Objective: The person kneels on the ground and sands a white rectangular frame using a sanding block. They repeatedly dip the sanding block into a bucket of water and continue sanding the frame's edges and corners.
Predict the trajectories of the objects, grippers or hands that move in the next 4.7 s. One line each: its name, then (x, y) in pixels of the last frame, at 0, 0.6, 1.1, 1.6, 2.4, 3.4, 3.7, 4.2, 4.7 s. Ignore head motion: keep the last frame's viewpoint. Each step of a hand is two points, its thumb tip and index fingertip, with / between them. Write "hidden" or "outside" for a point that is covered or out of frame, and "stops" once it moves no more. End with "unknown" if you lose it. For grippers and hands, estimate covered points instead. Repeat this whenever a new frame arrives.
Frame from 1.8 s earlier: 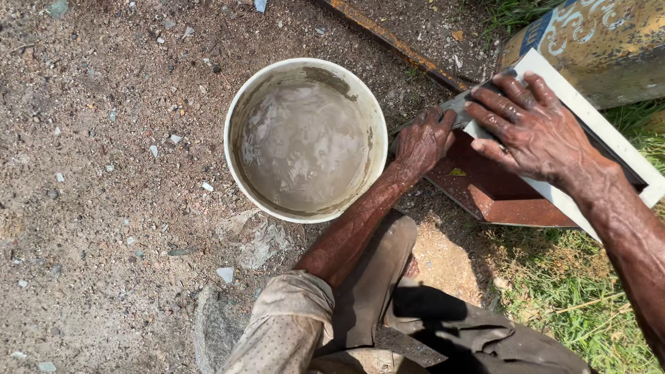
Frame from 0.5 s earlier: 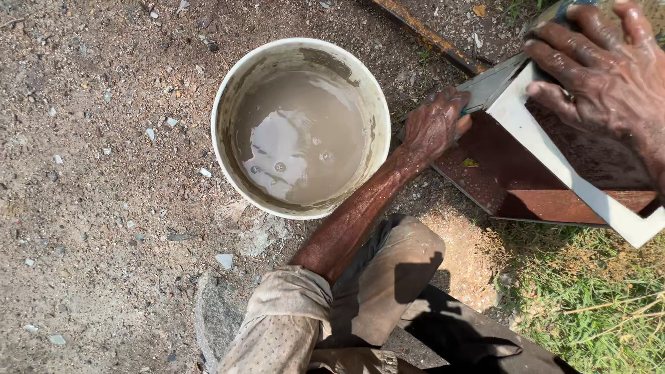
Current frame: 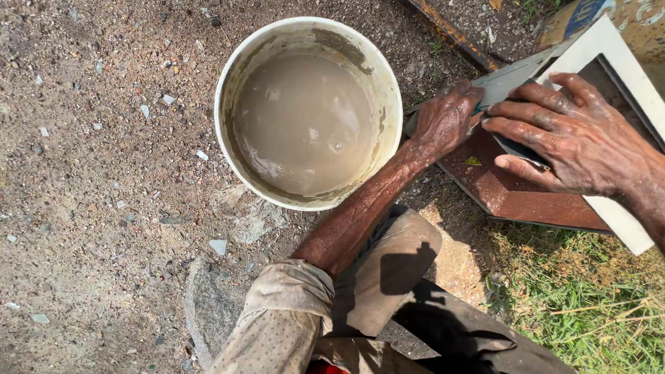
dark gray sanding pad: (523, 140) (526, 122) (532, 91) (583, 37) (507, 116) (554, 52) (551, 39) (568, 100) (534, 68)
left hand: (481, 113)/(479, 95) (474, 121)/(475, 101) (471, 120)/(471, 97) (470, 117)/(466, 98) (462, 117)/(466, 99) (450, 111)/(456, 89) (449, 110)/(450, 90) (432, 107)/(433, 87) (434, 112)/(436, 88)
right hand: (513, 149)/(506, 107) (501, 139)/(502, 93) (509, 117)/(510, 74) (526, 94)/(538, 43) (491, 141)/(489, 96) (501, 105)/(509, 57) (482, 97)/(502, 49) (546, 107)/(576, 82) (517, 86)/(548, 53)

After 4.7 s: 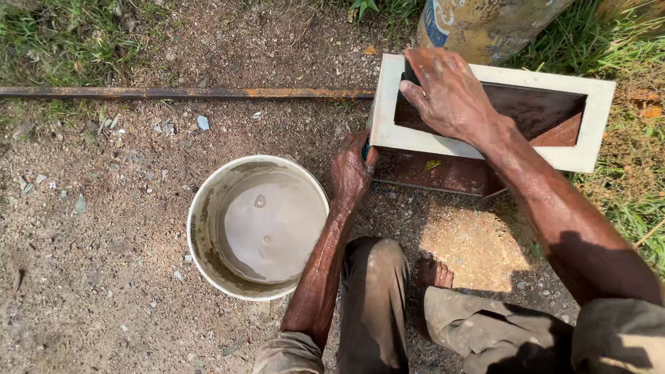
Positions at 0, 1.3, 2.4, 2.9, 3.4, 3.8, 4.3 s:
dark gray sanding pad: (418, 73) (563, 100) (602, 103) (598, 104) (577, 104) (554, 98) (471, 89)
left hand: (375, 145)/(366, 128) (357, 149)/(356, 137) (383, 142)/(374, 127) (381, 142)/(370, 128) (363, 150)/(359, 133) (355, 150)/(351, 138) (367, 154)/(361, 134)
right hand: (414, 92)/(421, 57) (541, 114)/(554, 76) (554, 113)/(563, 72) (565, 109)/(581, 75) (546, 112)/(568, 84) (525, 102)/(552, 74) (458, 102)/(470, 70)

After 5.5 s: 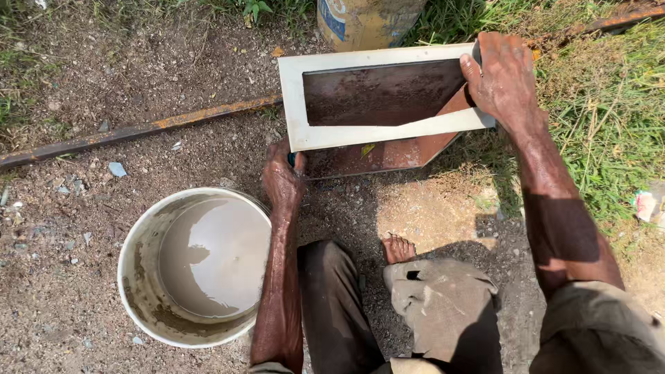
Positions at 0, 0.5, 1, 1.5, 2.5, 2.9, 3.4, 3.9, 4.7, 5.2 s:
dark gray sanding pad: (482, 54) (405, 66) (327, 70) (295, 77) (476, 125) (473, 96) (475, 119) (473, 129) (463, 38) (466, 40)
left hand: (297, 153)/(291, 138) (297, 154)/(290, 140) (314, 150)/(299, 129) (309, 150)/(298, 131) (288, 155)/(284, 144) (288, 154)/(283, 147) (285, 158)/(281, 152) (284, 158)/(278, 151) (279, 162)/(282, 164) (282, 159)/(281, 155)
right hand: (446, 65)/(466, 39) (399, 78)/(410, 47) (324, 89)/(327, 51) (296, 97)/(293, 55) (458, 122)/(490, 85) (458, 108)/(486, 70) (454, 129)/(485, 87) (454, 131)/(486, 89) (445, 69)/(473, 28) (456, 65)/(477, 29)

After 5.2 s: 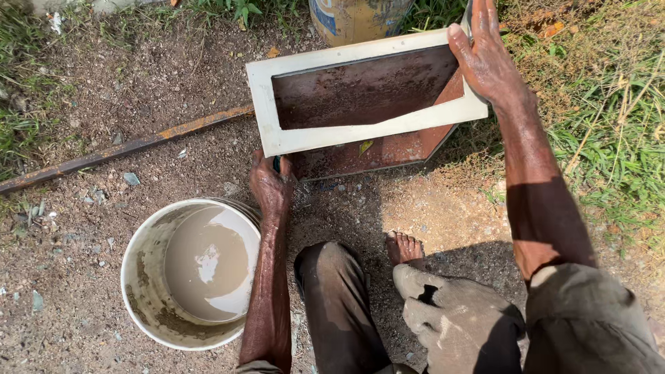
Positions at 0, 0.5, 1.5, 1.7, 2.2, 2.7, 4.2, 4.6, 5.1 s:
dark gray sanding pad: (469, 21) (513, 112) (351, 122) (432, 89) (370, 91) (312, 98) (494, 81) (479, 83) (412, 94)
left hand: (282, 161)/(282, 156) (279, 153)/(280, 151) (291, 142)/(286, 127) (301, 133)/(293, 114) (312, 121)/(301, 104) (313, 116)/(300, 102) (299, 124)/(288, 113) (282, 142)/(278, 131) (277, 142)/(274, 138)
right hand: (458, 51)/(483, 7) (474, 140)/(519, 106) (352, 149)/(341, 127) (404, 127)/(394, 96) (368, 135)/(345, 105) (342, 126)/(305, 109) (452, 100)/(486, 66) (427, 110)/(467, 72) (393, 124)/(424, 86)

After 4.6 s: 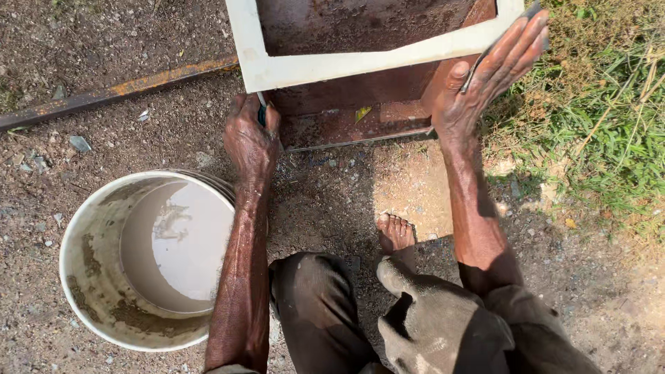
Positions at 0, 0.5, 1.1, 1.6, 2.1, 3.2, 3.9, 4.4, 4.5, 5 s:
dark gray sanding pad: (501, 47) (421, 57) (466, 51) (378, 26) (349, 8) (322, 44) (528, 45) (483, 49) (376, 77) (324, 91)
left hand: (266, 108)/(261, 95) (260, 108)/(256, 103) (278, 94)/(269, 77) (313, 66)/(299, 52) (313, 51)/(297, 37) (308, 75)/(293, 56) (284, 95)/(274, 72) stops
right hand: (437, 78)/(487, 33) (396, 92)/(436, 47) (415, 91)/(443, 46) (371, 85)/(333, 42) (372, 48)/(325, 36) (344, 99)/(324, 50) (472, 71)/(507, 21) (444, 80)/(468, 33) (368, 116)/(373, 68) (339, 137)/(326, 96)

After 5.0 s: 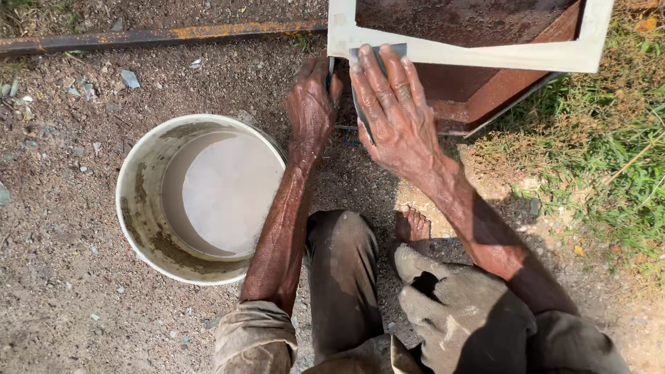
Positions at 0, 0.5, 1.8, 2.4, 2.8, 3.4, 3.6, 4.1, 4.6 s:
dark gray sanding pad: (377, 75) (462, 120) (461, 73) (432, 69) (449, 65) (445, 84) (483, 87) (569, 89) (460, 67)
left hand: (334, 74)/(326, 48) (336, 64)/(324, 44) (343, 67)/(334, 41) (346, 62)/(335, 34) (346, 62)/(336, 33) (345, 63)/(333, 36) (345, 63)/(335, 35) (342, 63)/(331, 35) (335, 61)/(328, 36)
right hand: (378, 123)/(380, 80) (490, 108)/(479, 97) (492, 57)/(472, 50) (478, 60)/(457, 47) (485, 55)/(458, 45) (490, 75)/(459, 58) (507, 73)/(480, 62) (592, 86)/(563, 65) (507, 61)/(477, 45)

